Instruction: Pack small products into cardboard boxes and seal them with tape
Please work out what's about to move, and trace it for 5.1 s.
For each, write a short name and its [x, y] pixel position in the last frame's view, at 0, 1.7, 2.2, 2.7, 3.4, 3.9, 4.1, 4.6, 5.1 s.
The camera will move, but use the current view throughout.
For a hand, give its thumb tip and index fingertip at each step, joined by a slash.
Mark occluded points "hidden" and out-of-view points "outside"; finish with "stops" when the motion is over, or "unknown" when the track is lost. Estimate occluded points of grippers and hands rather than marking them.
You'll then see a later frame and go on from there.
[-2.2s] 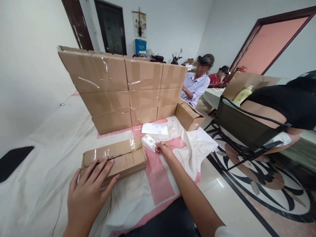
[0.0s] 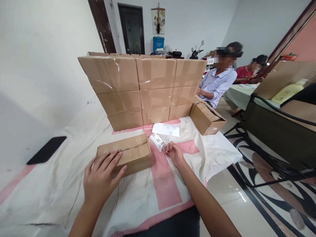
taped brown cardboard box: [124, 155] [124, 155] [124, 155] [126, 155] [118, 161] [119, 162] [119, 161] [118, 162] [116, 162]
strip of clear tape: [164, 146] [130, 177] [140, 163] hidden hidden hidden hidden hidden hidden
right hand: [170, 143]/[172, 149] [137, 177]/[132, 179] [149, 165]/[141, 161] [146, 155]/[150, 129] [144, 164]/[147, 137] [144, 164]/[147, 138] [143, 165]/[146, 138] [146, 162]/[147, 138] [161, 141]/[157, 137]

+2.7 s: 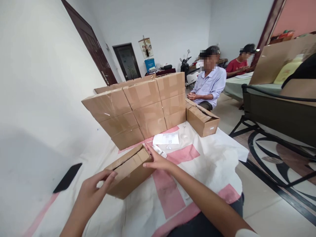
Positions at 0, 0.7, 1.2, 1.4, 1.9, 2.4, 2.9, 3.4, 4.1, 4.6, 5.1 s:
taped brown cardboard box: [128, 171] [123, 178] [124, 179] [124, 178] [123, 180] [123, 180] [129, 179] [130, 180] [129, 181] [127, 183] [127, 182]
left hand: [116, 175]/[113, 180] [134, 162]/[126, 163] [135, 160]/[129, 162] [134, 161]/[129, 162] unknown
right hand: [142, 167]/[145, 143] [143, 177]/[144, 151] [143, 177]/[144, 151] [143, 178]/[143, 152] [145, 174]/[143, 151] [156, 152]/[153, 149] [171, 143]/[171, 139] [168, 146]/[169, 139] [165, 145]/[165, 139] [140, 164]/[138, 154] [141, 164]/[140, 154]

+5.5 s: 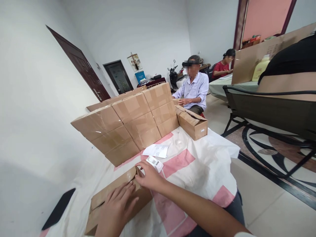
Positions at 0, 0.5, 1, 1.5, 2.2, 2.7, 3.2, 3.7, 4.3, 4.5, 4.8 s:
taped brown cardboard box: [118, 201] [114, 198] [106, 203] stops
white label sheet: [156, 151] [154, 150] [153, 151] [149, 152] [152, 164] [153, 169] [153, 167] [160, 151] [163, 149] stops
small white sticker: hidden hidden hidden hidden hidden hidden hidden [135, 183] [133, 190] [134, 190] [139, 188]
left hand: [135, 197]/[135, 187] [127, 194]/[128, 188] [113, 212]/[114, 210] [123, 221]/[127, 221] [152, 165]/[151, 161] [149, 168]/[151, 165] [150, 168]/[151, 169] [131, 186]/[132, 182] [125, 197]/[129, 190] [131, 194]/[131, 184] [138, 193]/[136, 183]
right hand: [136, 177]/[134, 168] [159, 154]/[162, 148] [165, 148]/[166, 147] [155, 152]/[159, 145] [154, 159]/[153, 157] [153, 163]/[150, 147] [154, 163]/[149, 149] [167, 144]/[165, 139] [173, 147]/[172, 141] [157, 157]/[154, 158] [137, 189]/[142, 195]

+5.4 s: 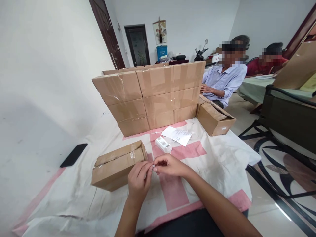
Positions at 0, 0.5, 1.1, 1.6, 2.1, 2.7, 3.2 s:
taped brown cardboard box: [118, 166] [118, 166] [125, 164] stops
small white sticker: [154, 167] [158, 169] [148, 171] stops
left hand: [150, 168]/[154, 165] [153, 169]/[151, 169] [129, 166]/[131, 157] [130, 164]/[132, 156] [129, 164]/[132, 157] [130, 166]/[133, 158] [130, 167]/[134, 160]
right hand: [154, 170]/[155, 171] [157, 167]/[160, 169] [149, 172]/[148, 173] [145, 173]/[147, 174] [145, 173]/[146, 174] [146, 172]/[147, 173] [148, 164]/[154, 160]

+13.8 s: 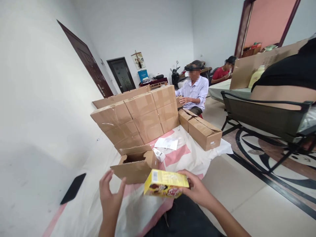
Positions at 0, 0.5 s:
yellow snack box: [166, 184] [176, 145]
left hand: [125, 179]/[114, 170] [126, 174]/[123, 163]
right hand: [178, 189]/[176, 176] [190, 156]/[193, 147]

